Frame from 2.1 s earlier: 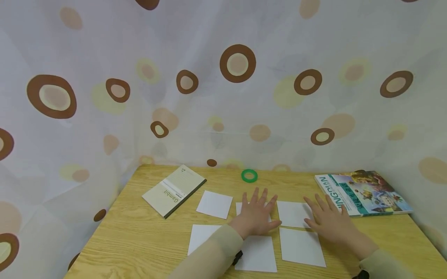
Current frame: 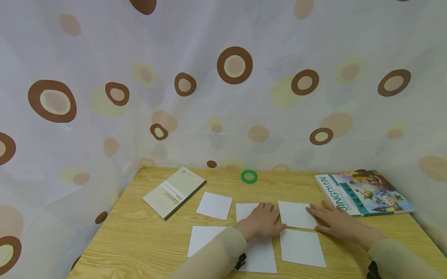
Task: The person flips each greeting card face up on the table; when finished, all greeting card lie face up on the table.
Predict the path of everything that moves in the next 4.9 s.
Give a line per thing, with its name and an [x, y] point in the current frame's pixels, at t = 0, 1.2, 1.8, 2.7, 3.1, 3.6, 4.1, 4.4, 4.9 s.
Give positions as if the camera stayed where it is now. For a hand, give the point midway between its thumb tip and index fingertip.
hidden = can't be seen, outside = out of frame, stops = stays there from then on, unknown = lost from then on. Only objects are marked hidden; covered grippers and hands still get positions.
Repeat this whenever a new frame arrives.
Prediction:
white greeting card with red blossom print: [297, 215] [298, 213] [298, 213] [298, 210] [299, 208] [299, 206] stops
left hand: [286, 215] [284, 207] [283, 204] [283, 205] [285, 204] [284, 204] stops
right hand: [310, 216] [311, 217] [311, 216] [313, 206] [315, 199] [317, 195] [320, 194] [320, 193] [318, 191]

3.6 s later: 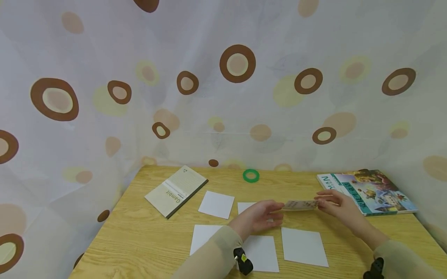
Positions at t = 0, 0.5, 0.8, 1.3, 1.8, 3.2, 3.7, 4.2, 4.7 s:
right hand: [319, 195] [322, 194] [323, 192] [320, 190] [317, 193] [313, 197] stops

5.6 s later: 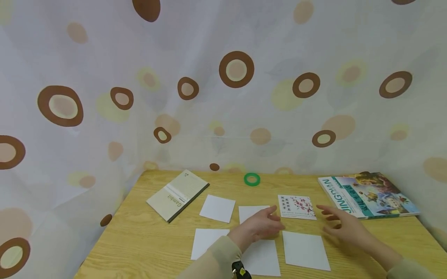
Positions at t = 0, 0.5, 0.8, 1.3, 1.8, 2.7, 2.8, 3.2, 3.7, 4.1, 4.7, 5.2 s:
white greeting card with red blossom print: [306, 250] [306, 250] [306, 250] [306, 250] [306, 250] [306, 249] [306, 249] [306, 249] [307, 247] [306, 245] [306, 243] [305, 239]
left hand: [283, 214] [286, 219] [287, 221] [287, 223] stops
right hand: [320, 214] [320, 223] [318, 231] [317, 241] [316, 253] [314, 254] [314, 255] [314, 254] [314, 254] [315, 252] [316, 247] [317, 237]

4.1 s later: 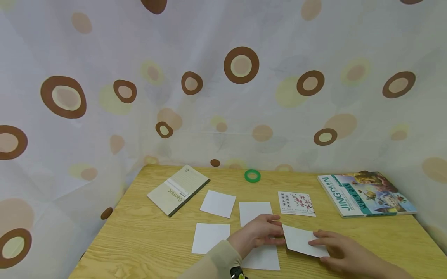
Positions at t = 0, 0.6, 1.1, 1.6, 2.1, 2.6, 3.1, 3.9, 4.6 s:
white greeting card with red blossom print: [305, 241] [305, 239] [305, 235] [305, 230] [306, 225] [307, 226] [308, 226] [309, 231] [308, 231]
right hand: [314, 248] [315, 243] [317, 234] [322, 224] [328, 220] [328, 219] [330, 218] [330, 219] [326, 218]

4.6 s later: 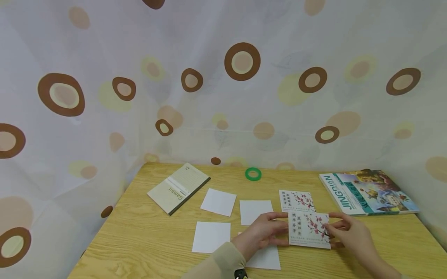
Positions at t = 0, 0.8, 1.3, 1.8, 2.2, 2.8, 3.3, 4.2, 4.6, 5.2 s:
left hand: [292, 216] [291, 216] [290, 216] [288, 215] [288, 216] [286, 217] [279, 210] [247, 199] [240, 199] [240, 200]
right hand: [327, 217] [327, 218] [325, 218] [323, 218] [322, 219] [321, 220] [322, 214] [293, 202] [284, 206] [276, 216]

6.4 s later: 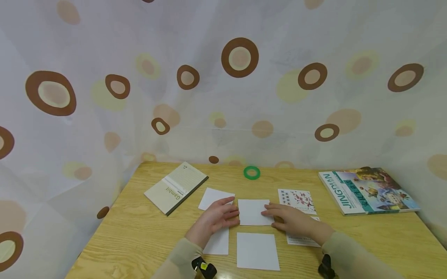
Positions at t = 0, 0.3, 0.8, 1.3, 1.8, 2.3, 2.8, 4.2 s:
white greeting card with red blossom print: [256, 212] [256, 212] [256, 212] [255, 210] [254, 209] [254, 208] [256, 205] [263, 198]
right hand: [270, 216] [270, 216] [269, 216] [268, 214] [268, 212] [269, 208] [272, 202] [283, 189]

